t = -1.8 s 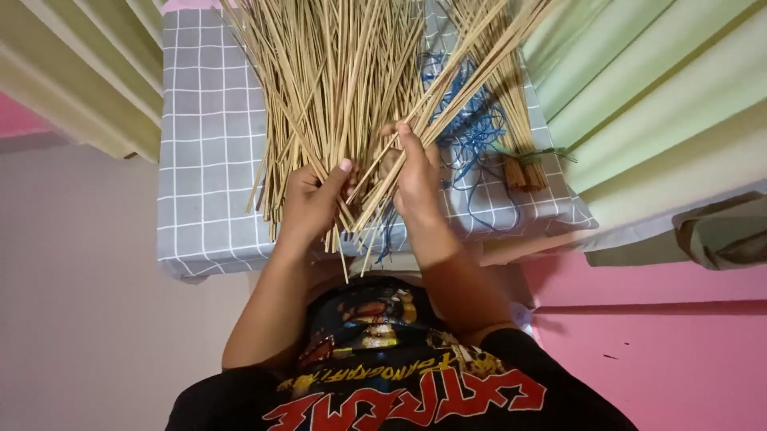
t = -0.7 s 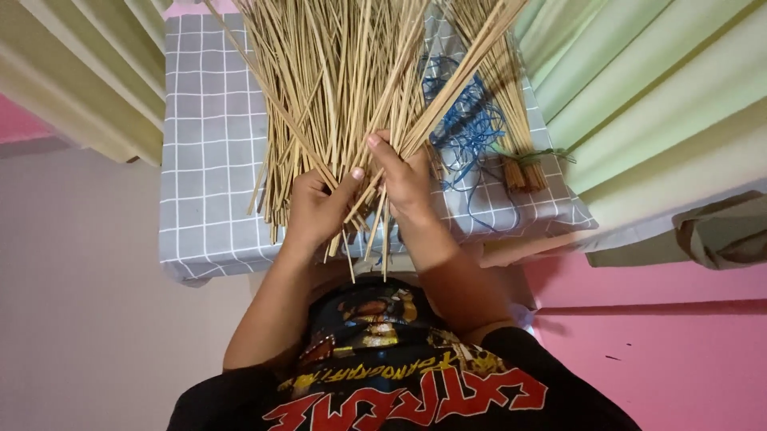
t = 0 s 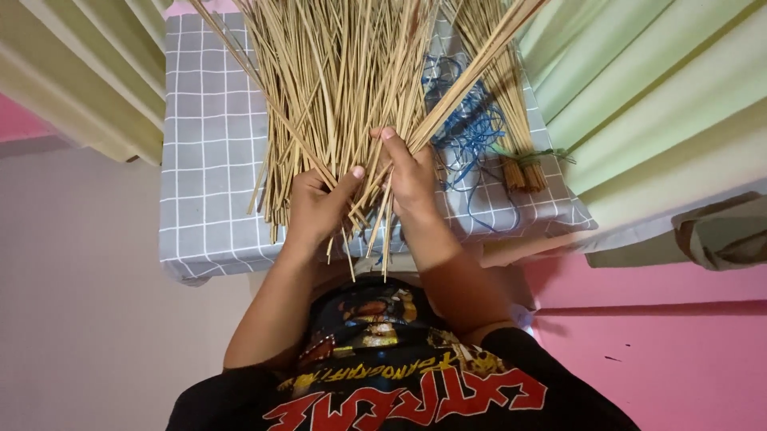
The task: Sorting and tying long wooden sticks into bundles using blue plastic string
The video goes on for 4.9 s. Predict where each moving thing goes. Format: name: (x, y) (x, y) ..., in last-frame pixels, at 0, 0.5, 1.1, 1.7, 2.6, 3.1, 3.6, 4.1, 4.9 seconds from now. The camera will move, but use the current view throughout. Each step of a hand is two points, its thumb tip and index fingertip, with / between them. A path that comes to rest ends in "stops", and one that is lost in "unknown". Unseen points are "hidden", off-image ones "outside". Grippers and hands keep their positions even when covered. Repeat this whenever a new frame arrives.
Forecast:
bundle of long wooden sticks: (455, 91) (456, 93) (453, 94) (440, 96) (437, 98) (434, 100) (455, 98) (444, 101) (437, 102)
left hand: (359, 172)/(353, 191) (358, 174)/(350, 193) (357, 173)/(350, 198) (367, 173)/(354, 213) (365, 173)/(350, 213) (376, 185)/(357, 220) (361, 170)/(368, 204) (365, 180)/(367, 219) (371, 189)/(348, 226)
right hand: (392, 132)/(380, 137) (413, 116)/(394, 151) (397, 133)/(386, 143) (385, 134)/(382, 129) (386, 137)/(386, 132) (385, 132)/(384, 138) (408, 126)/(396, 127) (403, 130)/(391, 143) (371, 144)/(376, 134)

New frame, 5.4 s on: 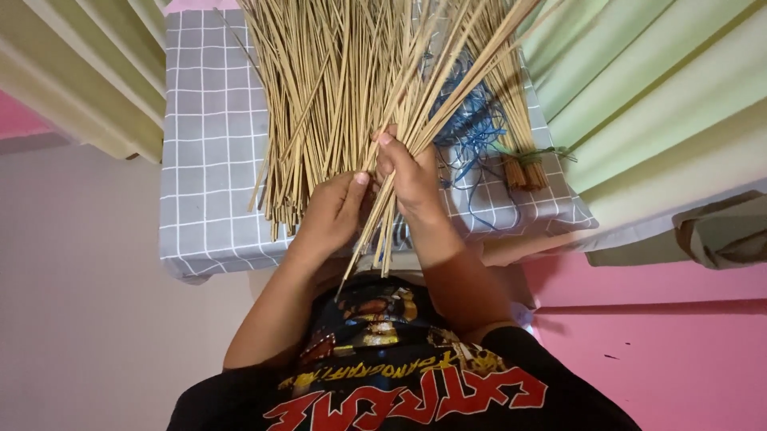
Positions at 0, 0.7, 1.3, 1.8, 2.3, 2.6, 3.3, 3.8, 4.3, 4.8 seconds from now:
bundle of long wooden sticks: (434, 98) (433, 93) (464, 86) (467, 78) (557, 71) (573, 84) (562, 77) (575, 84) (505, 73) (600, 66)
single thin wooden stick: hidden hidden hidden hidden hidden (298, 113) (306, 96) (243, 158) hidden hidden
left hand: (364, 177)/(366, 207) (389, 200)/(374, 207) (396, 229)/(394, 219) (334, 207)/(331, 183) (282, 187)/(283, 186) (224, 158)/(227, 166) (300, 123)/(289, 135) (228, 225)/(223, 225) (393, 205)/(395, 190) (254, 143)/(247, 143)
right hand: (386, 135)/(381, 142) (391, 129)/(387, 139) (419, 142)/(408, 170) (449, 74)/(423, 105) (519, 84)/(517, 91) (480, 145)/(483, 160) (468, 151)/(460, 185) (479, 147)/(474, 168) (401, 170)/(398, 159) (505, 126)/(498, 139)

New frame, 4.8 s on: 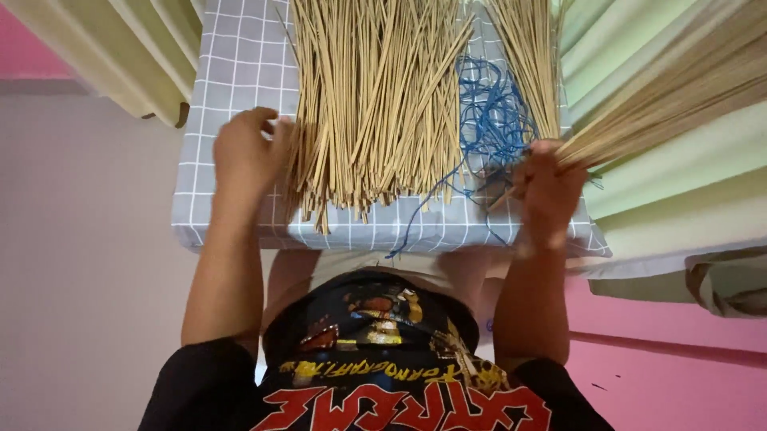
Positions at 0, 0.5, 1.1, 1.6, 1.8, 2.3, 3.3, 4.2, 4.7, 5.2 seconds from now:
bundle of long wooden sticks: (647, 102) (576, 76) (585, 91) (580, 99) (574, 99) (572, 105) (566, 107) (588, 109) (531, 87) (498, 98)
small handful of wooden sticks: hidden hidden (296, 83) (300, 72) (296, 70) (265, 45) (297, 23) (256, 19) (392, 70) (413, 98)
left hand: (288, 127)/(280, 126) (303, 129)/(299, 131) (298, 124)/(291, 136) (290, 132)/(278, 137) (283, 140)/(271, 143) (270, 128)/(256, 133) (263, 79)/(259, 44) (259, 66)/(257, 90) (359, 163)/(367, 170) (385, 185)/(390, 195)
right hand: (539, 147)/(530, 159) (483, 166)/(476, 183) (486, 167)/(475, 184) (484, 169)/(474, 183) (484, 169)/(475, 183) (488, 169)/(479, 182) (484, 170)/(481, 174) (499, 164)/(485, 176) (444, 151)/(433, 148) (402, 163)/(395, 180)

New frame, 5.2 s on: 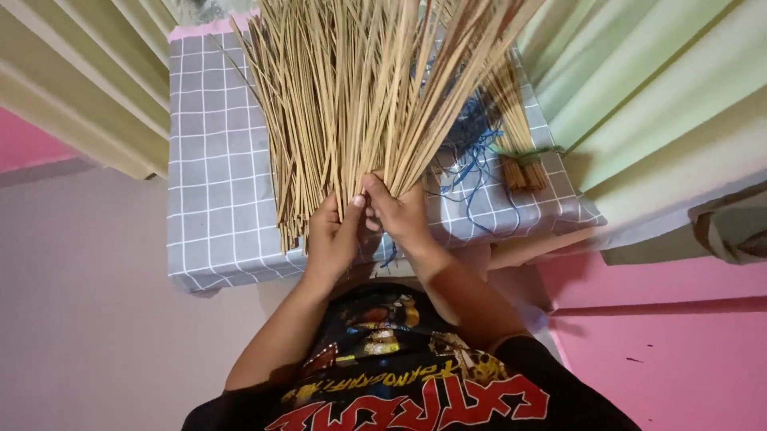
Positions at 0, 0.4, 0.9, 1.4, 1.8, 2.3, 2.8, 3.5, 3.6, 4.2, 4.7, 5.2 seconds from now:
bundle of long wooden sticks: (446, 90) (417, 94) (450, 93) (469, 99) (467, 98) (456, 97) (457, 97) (450, 100) (447, 100) (447, 101) (456, 105) (454, 106)
small handful of wooden sticks: (366, 108) (350, 114) (345, 121) (367, 127) (362, 126) (369, 124) (370, 124) (371, 130) (376, 130) (374, 134) (367, 138) (351, 139)
left hand: (357, 196)/(365, 204) (350, 197)/(356, 201) (349, 201)/(349, 207) (368, 210)/(362, 213) (358, 203)/(363, 213) (364, 205)/(360, 221) (370, 210)/(357, 234) (368, 210)/(364, 222) (376, 214)/(369, 224) (369, 212)/(364, 231) (364, 208)/(362, 232) (357, 206)/(359, 229)
right hand: (367, 171)/(366, 189) (367, 172)/(360, 186) (388, 166)/(380, 172) (380, 172)/(380, 161) (386, 168)/(381, 176) (373, 174)/(370, 169) (384, 172)/(382, 177) (383, 172)/(379, 172) (379, 174)/(378, 176) (376, 174)/(375, 176) (376, 177)/(379, 183) (384, 177)/(382, 173)

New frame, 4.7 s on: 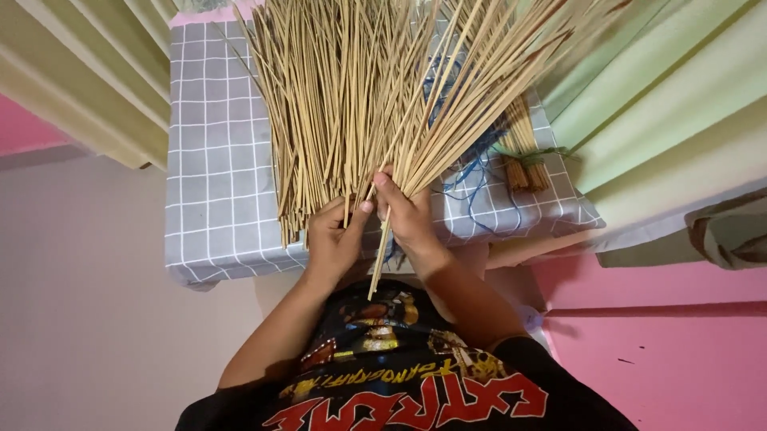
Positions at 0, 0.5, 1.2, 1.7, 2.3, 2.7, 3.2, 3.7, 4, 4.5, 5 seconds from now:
bundle of long wooden sticks: (465, 102) (462, 103) (454, 100) (451, 98) (445, 98) (456, 104) (461, 101) (593, 41) (527, 46) (462, 43) (138, 189)
small handful of wooden sticks: (374, 132) (358, 133) (377, 133) (378, 134) (362, 134) hidden hidden hidden hidden hidden hidden
left hand: (368, 203)/(365, 227) (361, 200)/(362, 224) (366, 203)/(365, 230) (365, 201)/(359, 237) (359, 201)/(361, 228) (357, 202)/(362, 231) (373, 216)/(374, 238) (363, 219)/(369, 233) (367, 220)/(372, 234) (370, 211)/(368, 205) (212, 175)/(242, 206)
right hand: (381, 172)/(383, 178) (388, 173)/(386, 169) (385, 171)/(384, 169) (377, 175)/(376, 163) (384, 173)/(381, 172) (382, 172)/(383, 175) (378, 172)/(373, 183) (512, 60)/(523, 59) (446, 149)/(452, 149) (441, 122)/(455, 128) (320, 215)/(304, 193)

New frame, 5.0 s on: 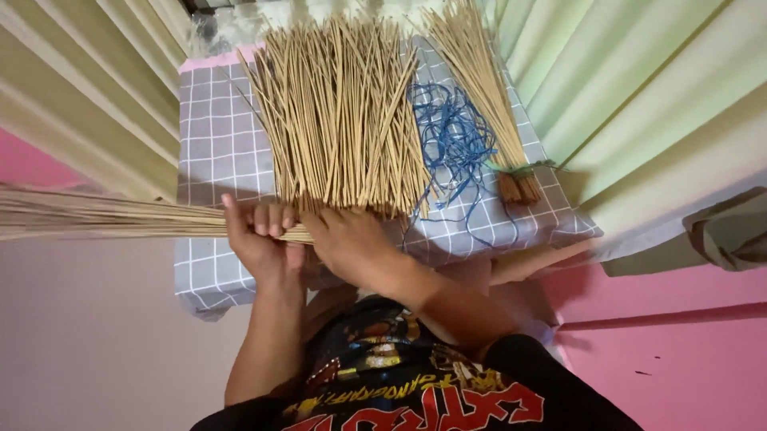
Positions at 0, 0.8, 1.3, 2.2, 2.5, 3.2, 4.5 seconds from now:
bundle of long wooden sticks: (150, 218) (183, 206) (172, 231) (189, 262) (186, 262) (197, 207) (187, 251)
left hand: (218, 202)/(247, 230) (275, 203)/(282, 235) (280, 209)/(274, 236) (229, 241)/(248, 272) (265, 239)/(258, 266) (294, 250)/(238, 210) (322, 225)/(306, 214)
right hand: (321, 235)/(305, 215) (339, 242)/(333, 192) (303, 261)/(303, 206) (370, 211)/(338, 184) (323, 241)/(307, 209) (320, 267)/(327, 267) (344, 207)/(338, 196)

